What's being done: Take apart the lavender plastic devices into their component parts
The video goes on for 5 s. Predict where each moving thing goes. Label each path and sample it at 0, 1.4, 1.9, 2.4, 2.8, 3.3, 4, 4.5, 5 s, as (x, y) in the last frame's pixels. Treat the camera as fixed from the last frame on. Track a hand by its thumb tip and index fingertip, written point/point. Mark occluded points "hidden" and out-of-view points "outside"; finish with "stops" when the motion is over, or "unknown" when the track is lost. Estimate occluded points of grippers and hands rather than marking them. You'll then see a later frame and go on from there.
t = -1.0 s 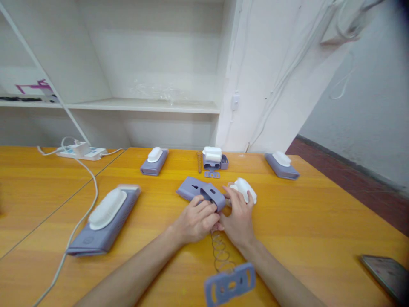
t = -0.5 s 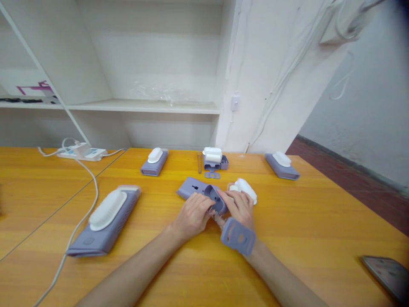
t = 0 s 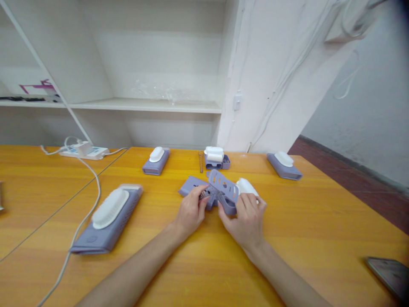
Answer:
lavender slotted plate: (224, 186) (247, 195) (246, 190) (248, 194) (249, 193) (239, 203) (220, 210) stops
long metal coil spring: (206, 193) (221, 199) (229, 199) (228, 200) (214, 196) (201, 185) (203, 185) (215, 185) (214, 184)
left hand: (204, 198)/(206, 188) (208, 199)/(208, 197) (214, 205)/(212, 201) (210, 209)/(217, 205) (209, 203)/(211, 193) (199, 191)/(196, 184) (205, 198)/(206, 196) (206, 199)/(205, 203) (206, 200)/(206, 205)
right hand: (222, 202)/(229, 197) (246, 204)/(252, 184) (251, 192)/(245, 182) (256, 189)/(243, 183) (254, 191)/(247, 181) (231, 198)/(235, 187) (231, 198)/(231, 189) (233, 198)/(231, 189) (239, 195)/(236, 185)

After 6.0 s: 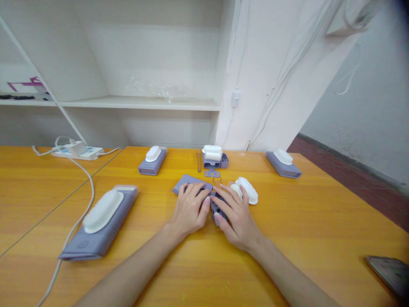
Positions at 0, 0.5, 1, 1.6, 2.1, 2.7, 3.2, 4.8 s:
lavender hollow housing with keyhole slots: (193, 186) (196, 188) (193, 190) (204, 192) (207, 202) (243, 187) (278, 173) (298, 204)
lavender slotted plate: (217, 213) (213, 218) (199, 222) hidden hidden hidden hidden hidden
lavender oval end cap: (221, 204) (222, 205) (221, 211) (226, 211) stops
left hand: (208, 200)/(213, 193) (210, 197)/(199, 181) (204, 192)/(191, 176) (202, 205)/(209, 206) (224, 241)/(229, 248) (214, 221)/(222, 218) (217, 219)/(212, 218) (217, 215)/(208, 216)
right hand: (217, 216)/(210, 197) (218, 213)/(212, 197) (214, 216)/(211, 196) (213, 215)/(216, 188) (217, 212)/(223, 186) (236, 201)/(263, 176) (271, 178)/(289, 165) (280, 197)/(286, 186)

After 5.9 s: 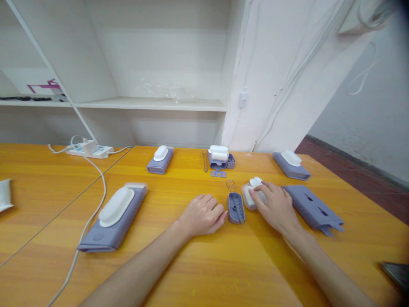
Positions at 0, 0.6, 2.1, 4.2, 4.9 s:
white lint roller in clear cover: (249, 196) (250, 197) (254, 195) hidden (325, 206)
right hand: (252, 192)/(254, 192) (250, 197)/(251, 190) (258, 202)/(251, 173) unknown

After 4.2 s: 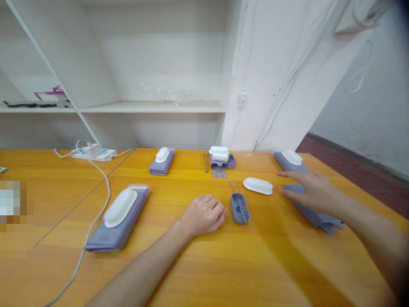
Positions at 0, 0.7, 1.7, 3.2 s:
long metal coil spring: (238, 202) (238, 202) (238, 202) (268, 197)
white oval brush: (258, 186) (258, 185) (301, 189) (305, 188)

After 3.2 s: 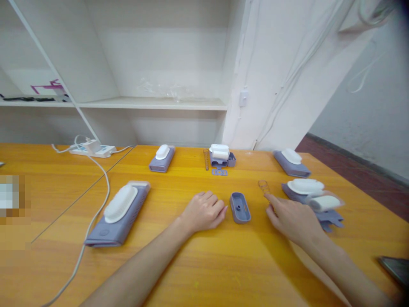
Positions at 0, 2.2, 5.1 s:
lavender slotted plate: hidden (208, 220) (334, 239)
long metal coil spring: (268, 195) (285, 203) (285, 203)
left hand: (225, 208)/(217, 210) (216, 194)/(211, 198) (217, 195)/(215, 197)

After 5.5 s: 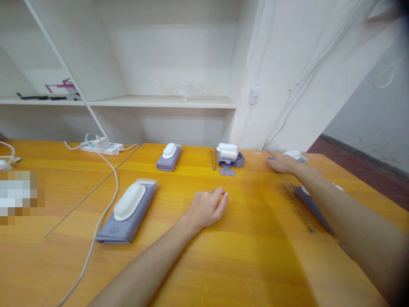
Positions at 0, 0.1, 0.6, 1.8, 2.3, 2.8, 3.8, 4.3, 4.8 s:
lavender device with white brush on top: (291, 158) (289, 159) (287, 161) (243, 207) (241, 199) (238, 200) (218, 174) (222, 184) (224, 186)
clear plastic cap: hidden hidden hidden (275, 211) hidden hidden (260, 196) (255, 193) (256, 192)
left hand: (226, 197)/(224, 198) (226, 197)/(223, 198) (226, 197)/(223, 198) (241, 221)/(233, 197) (239, 211)/(229, 185) (239, 217)/(226, 186) (220, 186)/(203, 171) (223, 195)/(210, 176) (219, 185)/(211, 176)
right hand: (265, 160)/(268, 158) (264, 162)/(265, 161) (262, 167)/(265, 163) (246, 217)/(235, 200) (248, 214)/(249, 185) (243, 214)/(245, 187) (249, 201)/(256, 189) (247, 197)/(253, 183) (251, 196)/(255, 181)

